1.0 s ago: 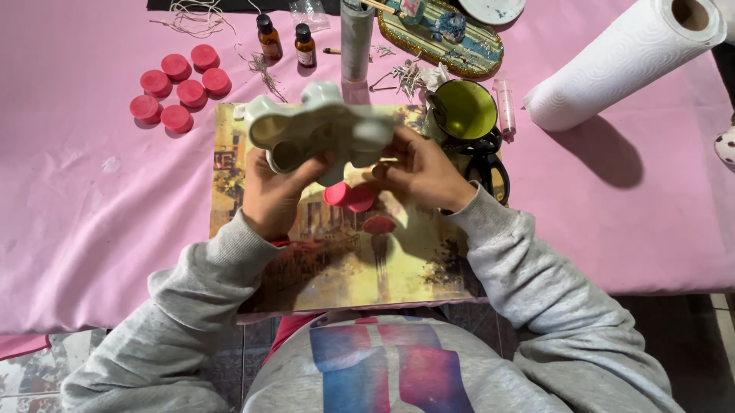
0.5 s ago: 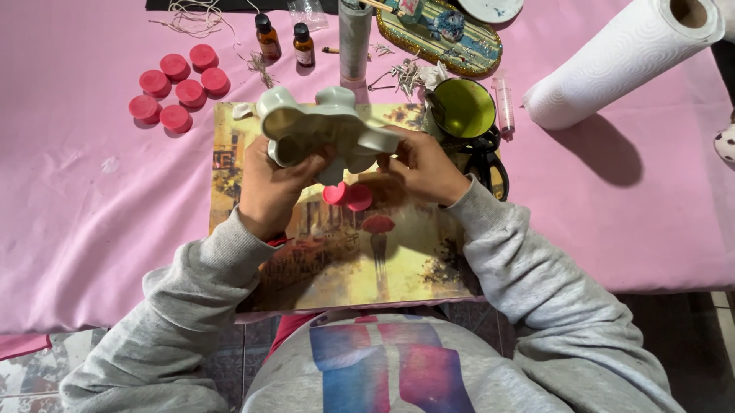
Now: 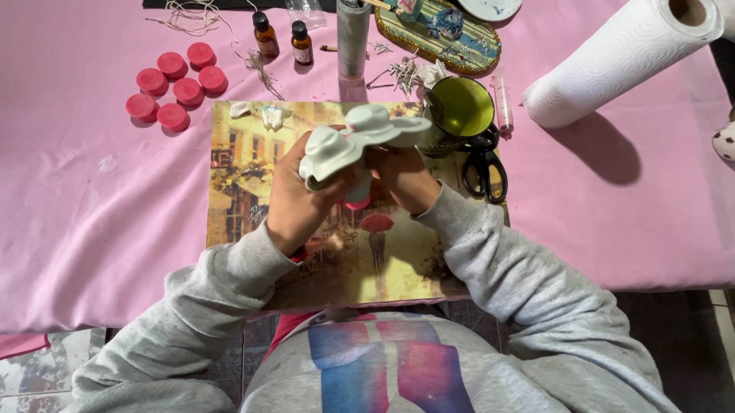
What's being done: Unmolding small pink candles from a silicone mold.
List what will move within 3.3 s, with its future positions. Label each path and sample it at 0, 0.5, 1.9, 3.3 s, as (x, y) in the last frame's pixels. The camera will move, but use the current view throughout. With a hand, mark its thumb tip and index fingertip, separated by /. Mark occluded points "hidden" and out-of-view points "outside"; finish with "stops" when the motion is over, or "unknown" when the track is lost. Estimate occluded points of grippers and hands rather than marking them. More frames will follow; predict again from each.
pale gray-green silicone mold: (354, 143) (341, 141) (330, 158) (346, 168)
left hand: (364, 171)/(343, 132) (351, 160)/(329, 125) (315, 166)/(315, 160) (327, 171)/(325, 176)
right hand: (365, 153)/(354, 150) (365, 153)/(365, 126) (406, 182)/(376, 132) (389, 162)/(386, 145)

